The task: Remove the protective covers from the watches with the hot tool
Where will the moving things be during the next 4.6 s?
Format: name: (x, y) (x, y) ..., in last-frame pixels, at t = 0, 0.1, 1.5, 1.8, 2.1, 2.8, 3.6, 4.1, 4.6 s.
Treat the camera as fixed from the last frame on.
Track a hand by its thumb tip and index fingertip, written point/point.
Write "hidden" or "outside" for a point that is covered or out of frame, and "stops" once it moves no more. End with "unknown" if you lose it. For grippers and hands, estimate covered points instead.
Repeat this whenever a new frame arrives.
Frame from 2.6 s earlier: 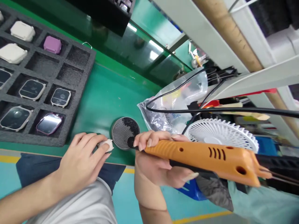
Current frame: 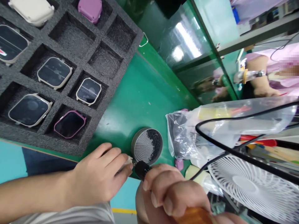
orange electric hand tool: (189, 215) (187, 216) outside hidden hidden outside outside outside hidden
right hand: (193, 211)/(171, 209) outside/(170, 212) unknown

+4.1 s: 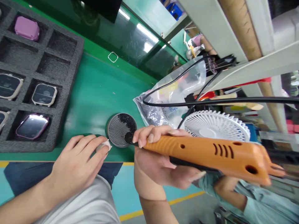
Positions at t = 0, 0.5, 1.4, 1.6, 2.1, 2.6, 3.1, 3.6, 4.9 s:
orange electric hand tool: (201, 154) (185, 167) (154, 166) (158, 169) (203, 152) (201, 150) (204, 152) (202, 152) (172, 169)
left hand: (104, 154)/(109, 146) (102, 156)/(109, 151) (103, 155)/(108, 150) (103, 155)/(108, 151) (89, 159)/(109, 149) (106, 157)/(108, 147) (105, 156)/(111, 148) (105, 157)/(111, 149) (105, 159)/(107, 151)
right hand: (213, 179)/(179, 138) (204, 196)/(165, 144) (176, 196)/(147, 146) (171, 189)/(142, 146) (219, 172)/(181, 137) (207, 167)/(173, 133) (213, 173)/(175, 136) (208, 171)/(173, 135) (190, 187)/(153, 147)

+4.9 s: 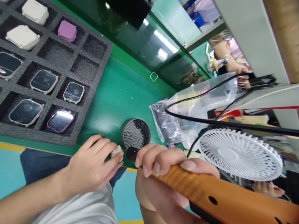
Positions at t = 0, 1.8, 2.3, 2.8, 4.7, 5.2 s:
orange electric hand tool: (215, 194) hidden (164, 160) (199, 181) (188, 172) (187, 171)
small white smartwatch: (116, 153) (113, 149) (104, 133) (86, 99) (85, 70) (85, 70)
left hand: (118, 162)/(121, 155) (110, 161)/(122, 157) unknown

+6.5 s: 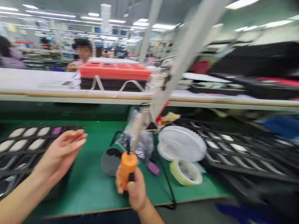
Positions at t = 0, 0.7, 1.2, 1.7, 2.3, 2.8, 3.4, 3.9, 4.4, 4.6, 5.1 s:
orange electric hand tool: (128, 170) (130, 169) (131, 167) (132, 166) (130, 168) (127, 170) (135, 158) (121, 148) (124, 150) (125, 155) (119, 154)
white smartwatch: (36, 144) hidden hidden (43, 140) (40, 138) (96, 175) (98, 179) (92, 175) (92, 178) stops

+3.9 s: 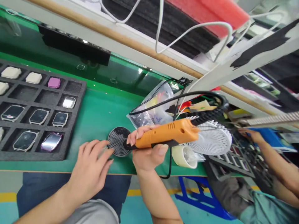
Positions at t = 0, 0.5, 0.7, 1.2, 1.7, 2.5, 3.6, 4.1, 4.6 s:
orange electric hand tool: (161, 136) (169, 142) (170, 150) (158, 144) (159, 144) (142, 150) (158, 143) (155, 140) (151, 150)
white smartwatch: (104, 150) (104, 153) (104, 154) (102, 152) (101, 154) (99, 159) stops
left hand: (109, 158)/(113, 152) (112, 163)/(121, 159) (103, 161)/(113, 154) (103, 159)/(107, 153) (103, 162)/(109, 155) (104, 168)/(109, 161) (96, 172)/(110, 160) (106, 166)/(106, 158) (105, 168)/(109, 161)
right hand: (165, 143)/(151, 129) (167, 152)/(160, 131) (169, 160)/(156, 136) (161, 153)/(147, 134) (167, 155)/(147, 134) (166, 162)/(128, 139) (154, 153)/(149, 132) (161, 148)/(147, 129) (168, 163)/(142, 139)

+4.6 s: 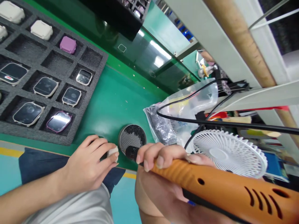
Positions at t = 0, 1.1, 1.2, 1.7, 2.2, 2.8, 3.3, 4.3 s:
orange electric hand tool: (215, 185) (181, 175) (176, 176) (231, 186) (209, 165) (205, 162) (216, 193) (180, 182)
left hand: (113, 161)/(118, 156) (114, 162)/(118, 155) (114, 162)/(117, 155) (106, 161)/(119, 153) (112, 157)/(116, 151) (112, 155)/(115, 148) (112, 160)/(119, 154) (112, 160)/(118, 154)
right hand: outside/(196, 161) (198, 202)/(168, 155) (195, 201)/(167, 155) outside/(199, 155) (230, 188)/(194, 145) (222, 183)/(192, 144) outside/(194, 164) (209, 214)/(170, 159)

